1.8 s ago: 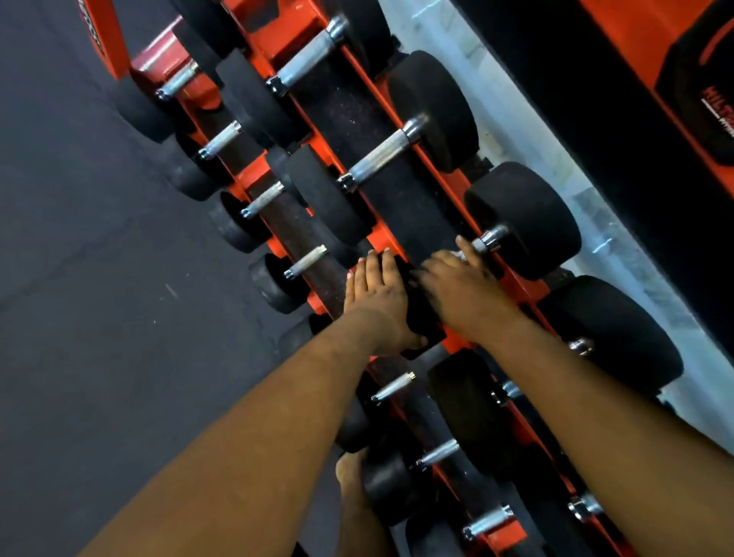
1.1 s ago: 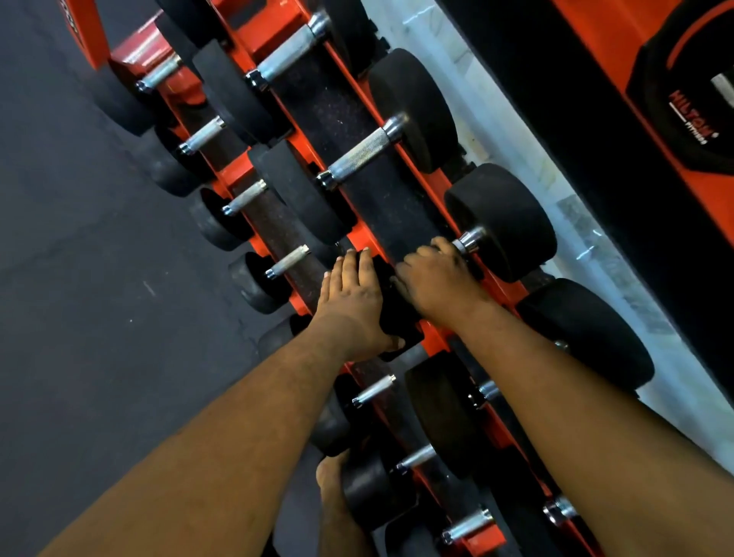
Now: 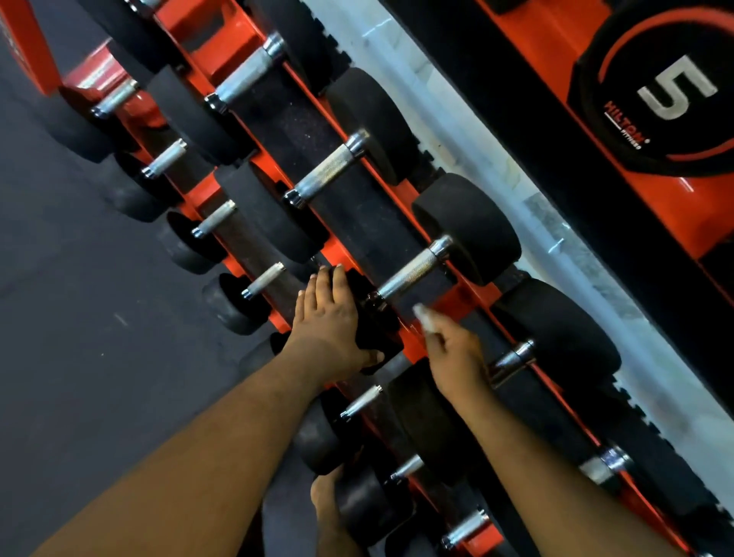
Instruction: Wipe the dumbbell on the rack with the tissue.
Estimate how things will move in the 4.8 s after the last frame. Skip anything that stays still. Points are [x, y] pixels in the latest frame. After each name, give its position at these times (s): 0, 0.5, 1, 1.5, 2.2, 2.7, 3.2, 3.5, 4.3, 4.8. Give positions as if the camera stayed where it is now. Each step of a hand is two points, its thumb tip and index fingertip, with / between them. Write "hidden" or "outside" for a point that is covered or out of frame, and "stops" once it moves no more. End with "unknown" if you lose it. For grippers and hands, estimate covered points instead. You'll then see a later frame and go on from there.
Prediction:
white folded tissue: [423, 317] [414, 258] [428, 271] [401, 264] [391, 308] [420, 282] [402, 261] [390, 275] [423, 253] [414, 259]
right hand: [425, 331]/[416, 309] [412, 237]/[416, 245] [418, 237]/[419, 242] [406, 241]/[407, 249] [371, 270]/[367, 281] [414, 241]/[416, 248] [413, 243]/[414, 247] [384, 273]/[383, 270] [400, 293]/[398, 263] [410, 297]/[402, 260]

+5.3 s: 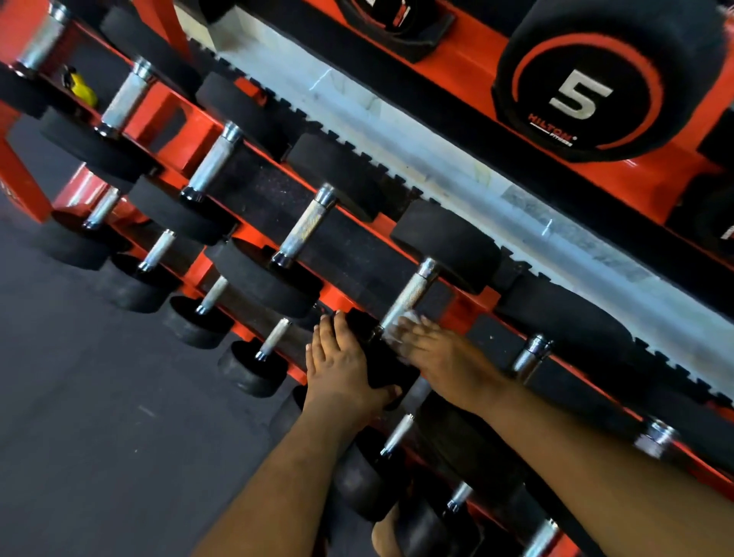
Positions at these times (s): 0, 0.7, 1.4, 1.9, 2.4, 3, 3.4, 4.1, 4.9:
white folded tissue: [406, 324] [390, 298] [404, 433] outside hidden hidden outside [279, 273] [299, 226]
left hand: [400, 383]/[331, 307] [398, 382]/[330, 307] [367, 468]/[365, 457] unknown
right hand: [416, 354]/[388, 336] [392, 282]/[389, 290] [408, 441]/[403, 412] outside unknown

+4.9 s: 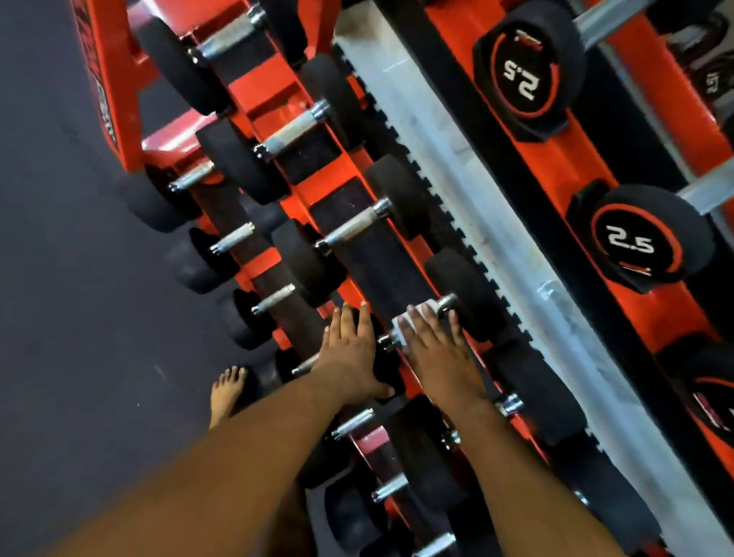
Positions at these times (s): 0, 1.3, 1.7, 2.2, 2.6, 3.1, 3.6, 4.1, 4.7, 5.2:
white folded tissue: [413, 320] [425, 313] [414, 321] [438, 359] [430, 325] [424, 315] [424, 328] [407, 331] [427, 327] [424, 326]
right hand: [414, 351]/[403, 315] [410, 348]/[410, 316] [428, 342]/[405, 310] [433, 362]/[429, 343] [431, 302]/[431, 303] [431, 293]/[432, 299] [422, 301]/[421, 305] [407, 302]/[404, 312] [424, 307]/[425, 305] [429, 312]/[426, 303]

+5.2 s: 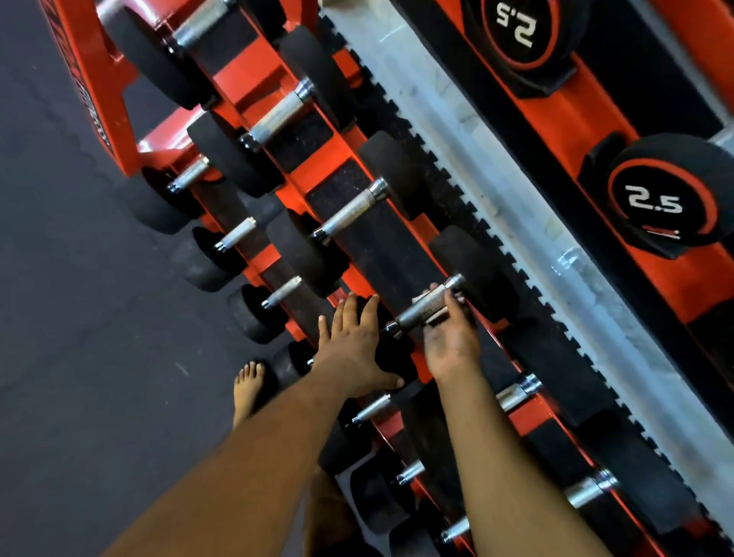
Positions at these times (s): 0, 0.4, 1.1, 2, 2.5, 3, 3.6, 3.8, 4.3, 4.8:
white folded tissue: [432, 310] [421, 323] [418, 304] [438, 287] [407, 331] [332, 215] [348, 205] [343, 206] [337, 214] [334, 216]
left hand: [399, 380]/[370, 290] [400, 379]/[370, 289] [400, 379]/[372, 290] [399, 379]/[373, 290] [398, 376]/[369, 287] [326, 273]/[306, 207] [322, 274]/[292, 191] stops
right hand: [437, 295]/[433, 286] [429, 320]/[419, 307] [409, 346]/[395, 319] [422, 324]/[411, 296] [418, 343]/[395, 326] [342, 226]/[331, 208] [332, 238]/[325, 221] [334, 250]/[323, 226] [331, 241]/[328, 225] [316, 222]/[326, 222]

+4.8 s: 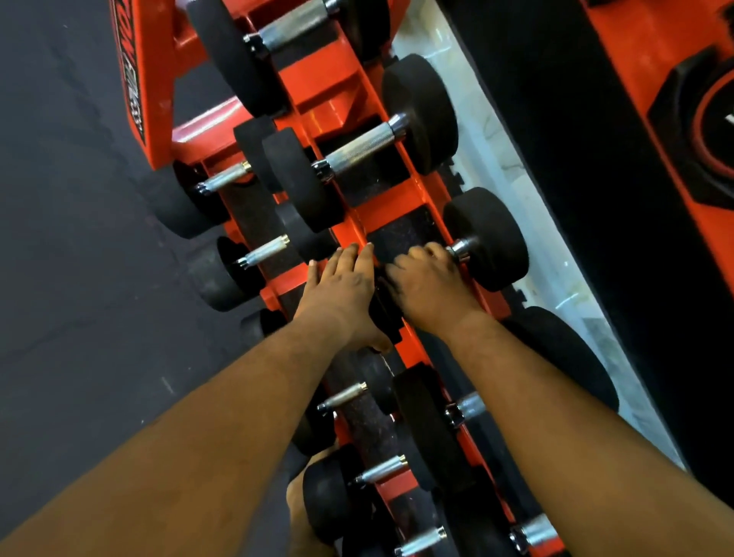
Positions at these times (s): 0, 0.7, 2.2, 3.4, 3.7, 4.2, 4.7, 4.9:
white folded tissue: [405, 271] [400, 274] [427, 265] [417, 282] [436, 273] [409, 274] [393, 273] [415, 264]
right hand: [385, 275]/[393, 274] [389, 272]/[410, 271] [443, 237]/[439, 244] [419, 256]/[412, 260] [452, 253]/[439, 250] [430, 259]/[414, 263] [400, 278]/[387, 264] [413, 279]/[420, 262]

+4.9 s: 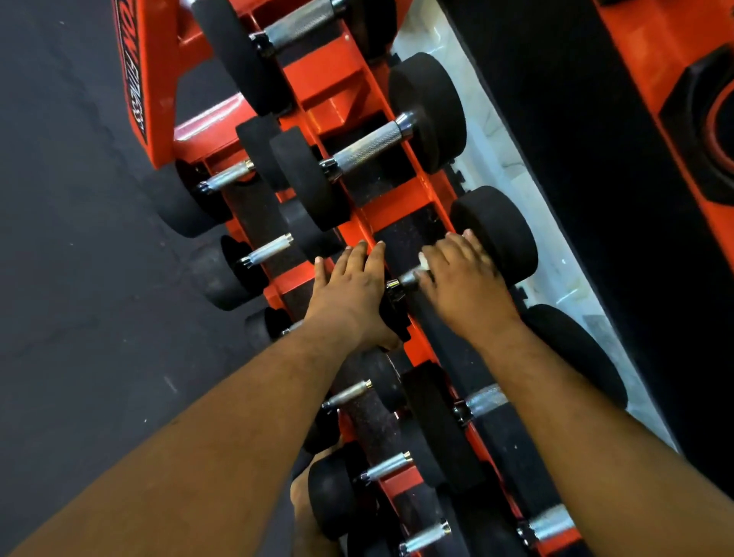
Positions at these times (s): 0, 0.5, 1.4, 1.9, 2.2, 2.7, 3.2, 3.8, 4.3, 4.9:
white folded tissue: [423, 262] hidden hidden [435, 294] [448, 283] [420, 260] [429, 289] [417, 282] [344, 133] [352, 140]
left hand: [398, 344]/[376, 237] [398, 342]/[378, 238] [400, 339]/[377, 236] [401, 340]/[383, 232] [403, 333]/[387, 229] [401, 336]/[389, 233] [402, 339]/[385, 235] [394, 336]/[384, 241] [337, 202]/[317, 107] [323, 212]/[314, 108]
right hand: [421, 277]/[427, 260] [402, 287]/[403, 275] [406, 286]/[405, 276] [434, 327]/[408, 307] [449, 276]/[450, 264] [435, 243]/[421, 249] [404, 282]/[404, 290] [421, 284]/[411, 264] [363, 150]/[353, 122] [343, 170]/[335, 147]

